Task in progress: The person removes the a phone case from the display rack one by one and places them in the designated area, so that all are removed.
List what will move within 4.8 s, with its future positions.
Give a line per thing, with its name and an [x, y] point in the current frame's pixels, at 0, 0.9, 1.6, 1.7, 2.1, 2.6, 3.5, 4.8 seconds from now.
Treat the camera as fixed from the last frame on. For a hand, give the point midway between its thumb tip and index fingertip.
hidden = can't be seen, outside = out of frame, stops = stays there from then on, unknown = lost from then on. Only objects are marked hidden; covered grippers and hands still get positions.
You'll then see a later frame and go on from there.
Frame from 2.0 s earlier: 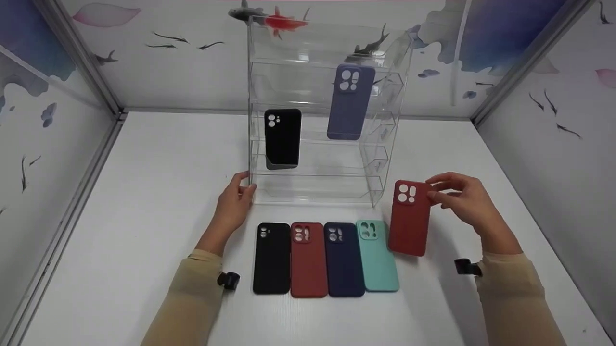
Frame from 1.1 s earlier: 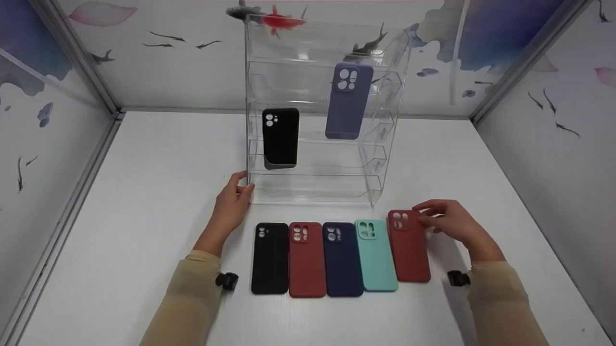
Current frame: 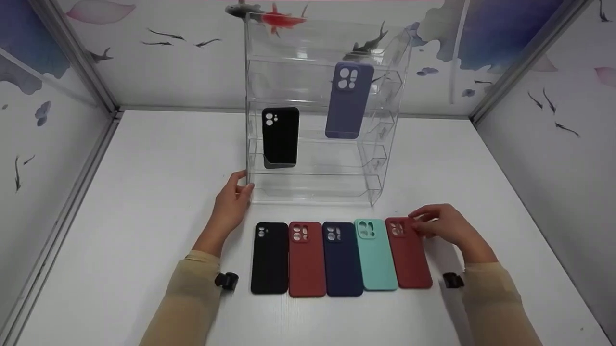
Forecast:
black phone case: [280, 136] [280, 136] [280, 136] [280, 136] [280, 136] [280, 136] [286, 136] [327, 150]
right hand: [413, 221] [399, 194] [355, 155] [348, 149] [316, 133] [295, 115] [306, 120] [352, 135]

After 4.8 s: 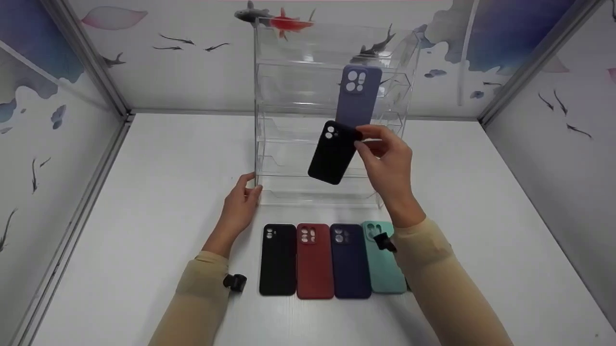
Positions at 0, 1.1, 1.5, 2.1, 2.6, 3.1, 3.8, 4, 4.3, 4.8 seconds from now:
black phone case: [335, 152] [402, 195] [435, 214] [464, 241] [454, 251] [451, 254] [451, 257] stops
right hand: [360, 137] [429, 179] [461, 196] [483, 216] [464, 224] [457, 227] [454, 231] [453, 227] [455, 219] [451, 211]

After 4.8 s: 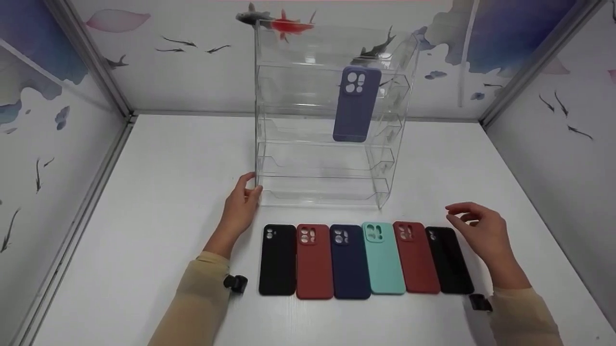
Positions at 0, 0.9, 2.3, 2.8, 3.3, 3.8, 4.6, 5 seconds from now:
lavender phone case: [357, 104] [357, 104] [357, 105] [367, 102] [381, 100] [399, 135] [449, 189] [478, 212]
right hand: [450, 213] [412, 133] [384, 78] [398, 83] [418, 82] [436, 113] [483, 165] [507, 187]

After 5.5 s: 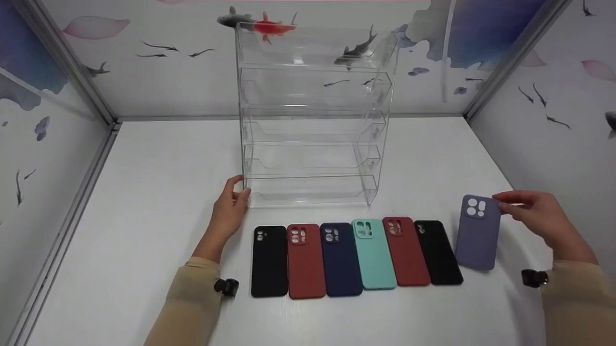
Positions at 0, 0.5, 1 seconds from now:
lavender phone case: [478, 233] [472, 244] [469, 252]
right hand: [497, 202] [481, 212] [471, 220]

